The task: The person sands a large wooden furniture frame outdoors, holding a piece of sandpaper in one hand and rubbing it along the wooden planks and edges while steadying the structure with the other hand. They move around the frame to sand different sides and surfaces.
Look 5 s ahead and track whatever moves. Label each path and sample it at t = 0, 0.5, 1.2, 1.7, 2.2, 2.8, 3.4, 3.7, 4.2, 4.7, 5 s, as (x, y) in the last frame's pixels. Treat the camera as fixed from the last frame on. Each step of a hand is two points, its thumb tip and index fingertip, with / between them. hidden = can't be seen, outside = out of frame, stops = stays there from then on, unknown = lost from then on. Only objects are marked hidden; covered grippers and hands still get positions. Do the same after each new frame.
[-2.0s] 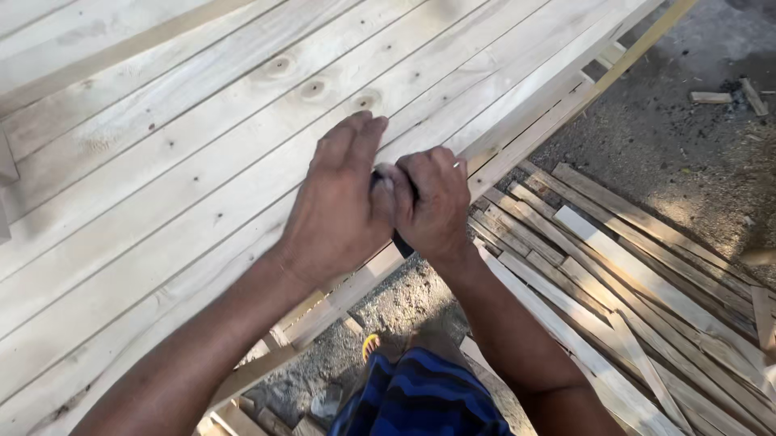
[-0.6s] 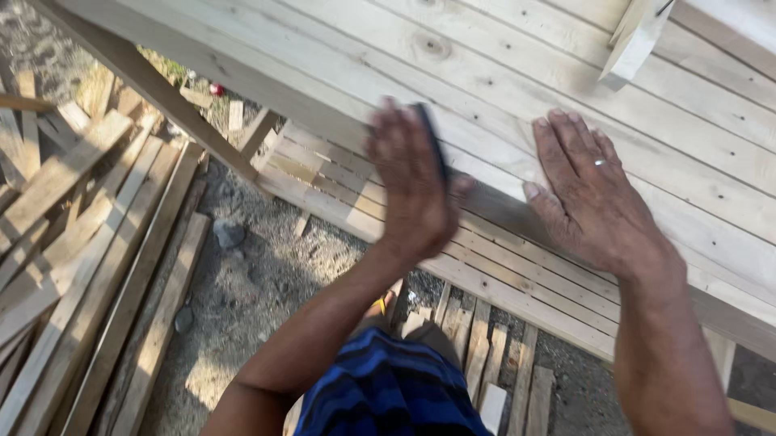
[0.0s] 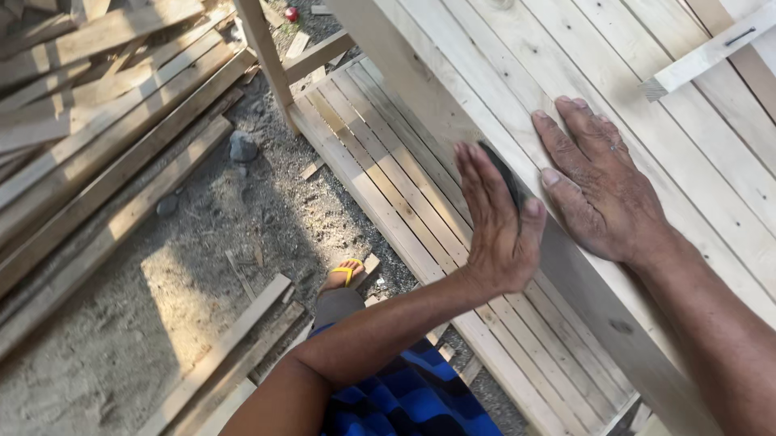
black sandpaper piece: (504, 177) (493, 146) (494, 148) (473, 115) (418, 57) (448, 81) outside (392, 15) (379, 6) (432, 70) outside
left hand: (531, 183)/(465, 133) (509, 130)/(437, 104) (511, 131)/(439, 99) (513, 133)/(441, 100) (473, 94)/(407, 70) (467, 70)/(403, 41) (435, 25)/outside (444, 50)/(379, 23) (429, 41)/(367, 20) (449, 56)/(385, 32) (416, 15)/(354, 3)
right hand: (546, 176)/(543, 120) (541, 157)/(530, 105) (542, 161)/(530, 104) (544, 159)/(533, 104) (496, 73)/(491, 23) (473, 20)/outside (473, 17)/outside (468, 21)/outside (447, 30)/outside stops

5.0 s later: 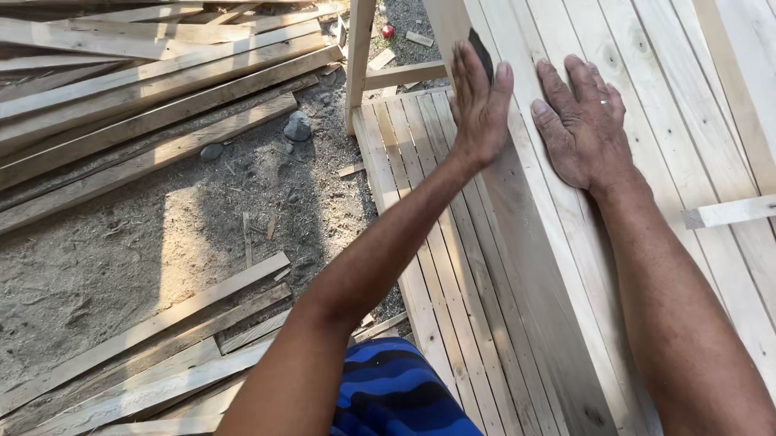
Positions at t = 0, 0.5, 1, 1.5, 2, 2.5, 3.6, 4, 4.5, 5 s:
black sandpaper piece: (481, 58) (505, 138) (511, 150) (497, 86) outside outside (534, 219) (506, 147) (508, 161) (524, 218)
left hand: (515, 88)/(464, 57) (528, 130)/(476, 94) (535, 142)/(483, 98) (523, 115)/(477, 77) (469, 1)/outside outside (543, 240)/(509, 189) (532, 186)/(488, 143) (536, 189)/(489, 146) (546, 215)/(499, 167)
right hand: (534, 106)/(543, 66) (534, 105)/(544, 64) (537, 101)/(549, 62) (528, 70)/(540, 34) outside outside (512, 74)/(522, 37) (577, 212)/(584, 166) (568, 202)/(576, 157) (569, 198)/(579, 153)

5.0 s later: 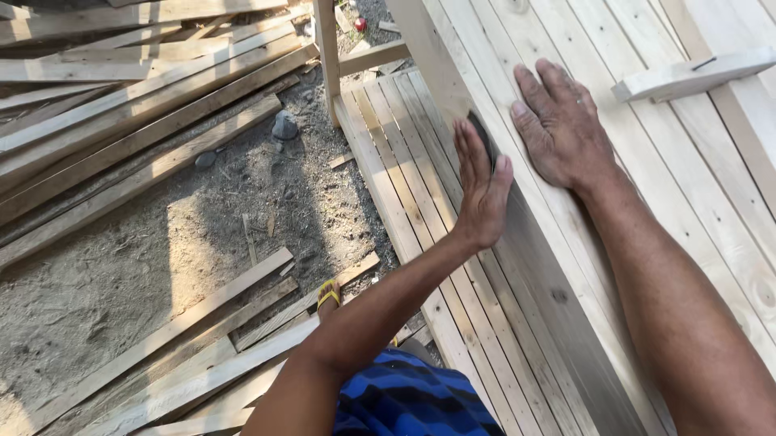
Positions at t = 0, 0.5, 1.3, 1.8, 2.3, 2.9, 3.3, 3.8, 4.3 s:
black sandpaper piece: (483, 143) (481, 121) (475, 76) (459, 31) (459, 37) (496, 157) (481, 130) (452, 103) (451, 130)
left hand: (499, 133)/(454, 100) (501, 126)/(458, 89) (510, 89)/(453, 56) (504, 43)/(441, 13) (506, 53)/(438, 24) (525, 139)/(466, 102) (502, 121)/(451, 91) (461, 102)/(425, 90) (445, 104)/(428, 102)
right hand: (514, 108)/(521, 69) (514, 106)/(522, 66) (513, 106)/(520, 66) (533, 92)/(529, 65) (536, 88)/(531, 63) (533, 88)/(530, 64) (534, 89)/(530, 67) (533, 89)/(532, 67) (527, 89)/(531, 66)

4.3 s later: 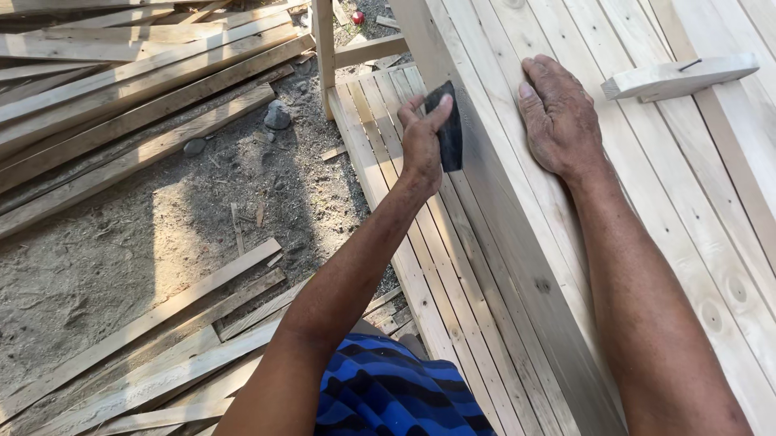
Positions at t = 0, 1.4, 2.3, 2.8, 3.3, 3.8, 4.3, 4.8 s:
black sandpaper piece: (446, 126) (453, 79) (458, 95) (456, 87) (463, 106) (447, 73) (467, 109) (441, 63)
left hand: (442, 99)/(425, 97) (434, 59)/(429, 67) (440, 68)/(430, 76) (433, 59)/(425, 66) (434, 65)/(433, 72) (425, 62)/(424, 72) (435, 50)/(429, 56) (424, 52)/(423, 61)
right hand: (523, 88)/(528, 66) (516, 90)/(526, 60) (509, 78)/(522, 45) stops

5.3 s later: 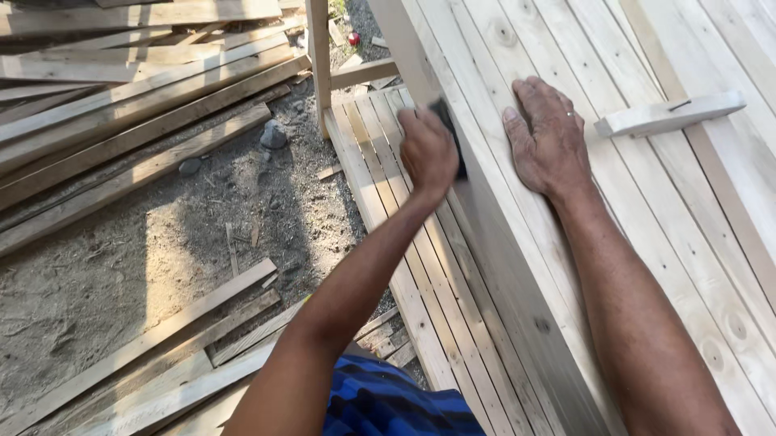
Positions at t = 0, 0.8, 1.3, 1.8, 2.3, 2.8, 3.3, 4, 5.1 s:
black sandpaper piece: (451, 137) (457, 159) (429, 107) (451, 161) (437, 133) (443, 132) (471, 181) (472, 181) (464, 171)
left hand: (420, 87)/(420, 97) (423, 103)/(425, 113) (410, 96)/(408, 105) (420, 110)/(417, 115) (415, 106)/(412, 113) (422, 109)/(419, 117) (439, 123)/(436, 131) (444, 119)/(438, 125) (434, 111)/(429, 118)

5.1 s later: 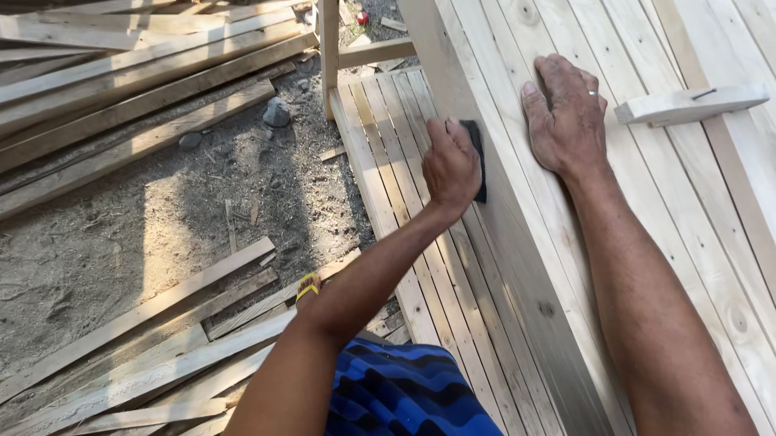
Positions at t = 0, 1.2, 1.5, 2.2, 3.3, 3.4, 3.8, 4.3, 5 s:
black sandpaper piece: (477, 159) (455, 117) (462, 142) (465, 148) (470, 132) (473, 141) (466, 121) (467, 118) (482, 166)
left hand: (450, 95)/(444, 102) (435, 79)/(434, 86) (436, 77)/(431, 83) (436, 78)/(434, 89) (443, 73)/(441, 80) (449, 74)/(446, 80) (442, 55)/(439, 64) (447, 69)/(444, 78) (462, 98)/(453, 103)

